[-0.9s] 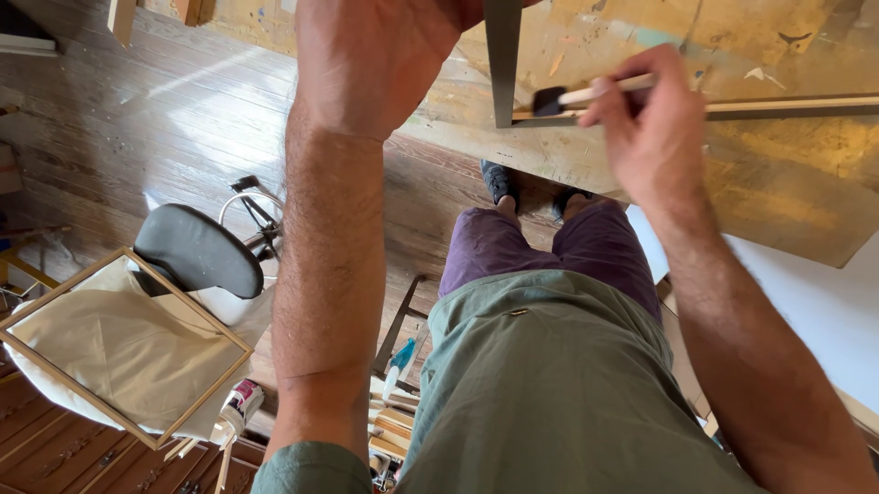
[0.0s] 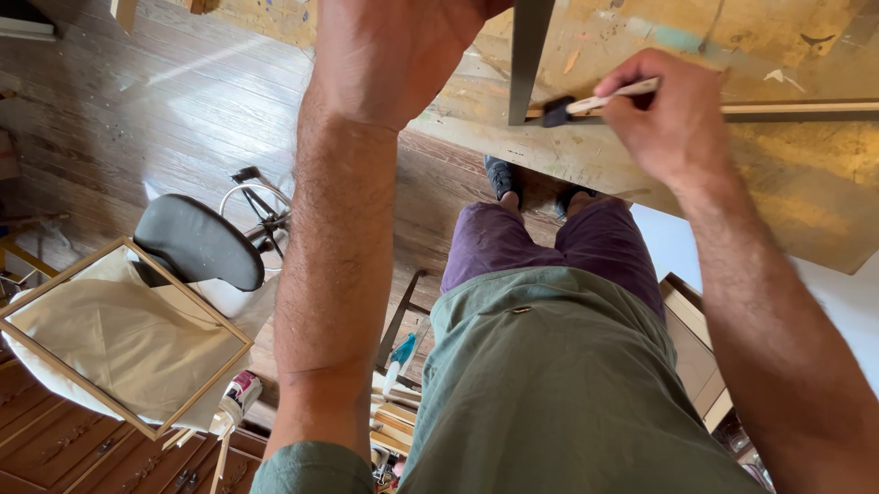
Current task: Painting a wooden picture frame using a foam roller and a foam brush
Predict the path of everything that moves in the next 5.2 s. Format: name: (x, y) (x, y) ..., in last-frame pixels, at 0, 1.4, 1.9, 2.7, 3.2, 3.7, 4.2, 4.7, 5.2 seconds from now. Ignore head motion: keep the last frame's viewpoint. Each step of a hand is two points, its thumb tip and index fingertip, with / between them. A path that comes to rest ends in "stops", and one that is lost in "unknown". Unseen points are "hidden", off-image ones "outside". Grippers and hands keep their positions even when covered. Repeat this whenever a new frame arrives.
black foam brush with wooden handle: (599, 102) (574, 97) (637, 95) (646, 107) (698, 99) (746, 87) (595, 108) (643, 87) (604, 104)
right hand: (606, 104)/(600, 96) (581, 101)/(571, 95) (646, 97)/(644, 90) (662, 111)/(655, 101) (717, 95)/(713, 90) (757, 90)/(769, 73) (610, 94)/(617, 104) (675, 70)/(685, 78) (625, 87)/(628, 96)

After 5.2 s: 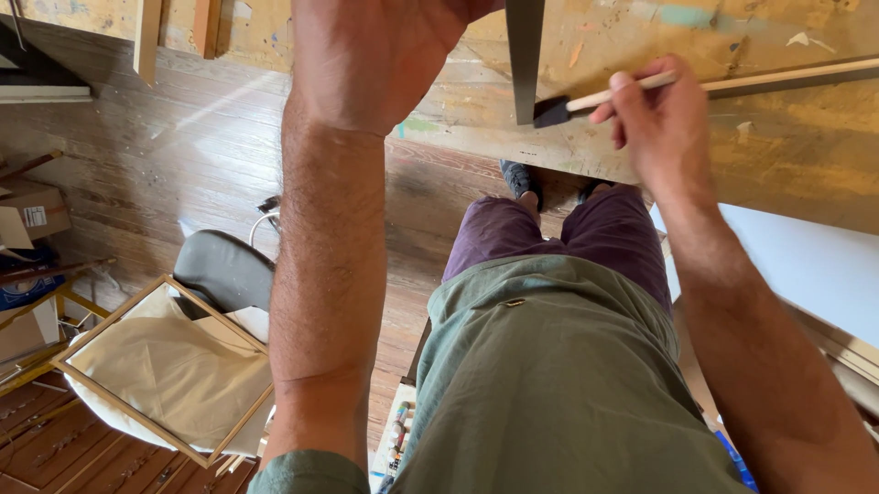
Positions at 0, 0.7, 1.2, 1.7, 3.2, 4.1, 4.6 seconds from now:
black foam brush with wooden handle: (599, 97) (601, 92) outside outside outside outside outside
dark gray painted wooden picture frame: (525, 75) (526, 57) (515, 2) outside outside outside (731, 15)
left hand: (378, 108)/(422, 104) outside outside outside outside (340, 40)/(375, 31) (330, 38)/(355, 50)
right hand: (618, 77)/(623, 86) (627, 68)/(629, 79) outside outside outside outside outside

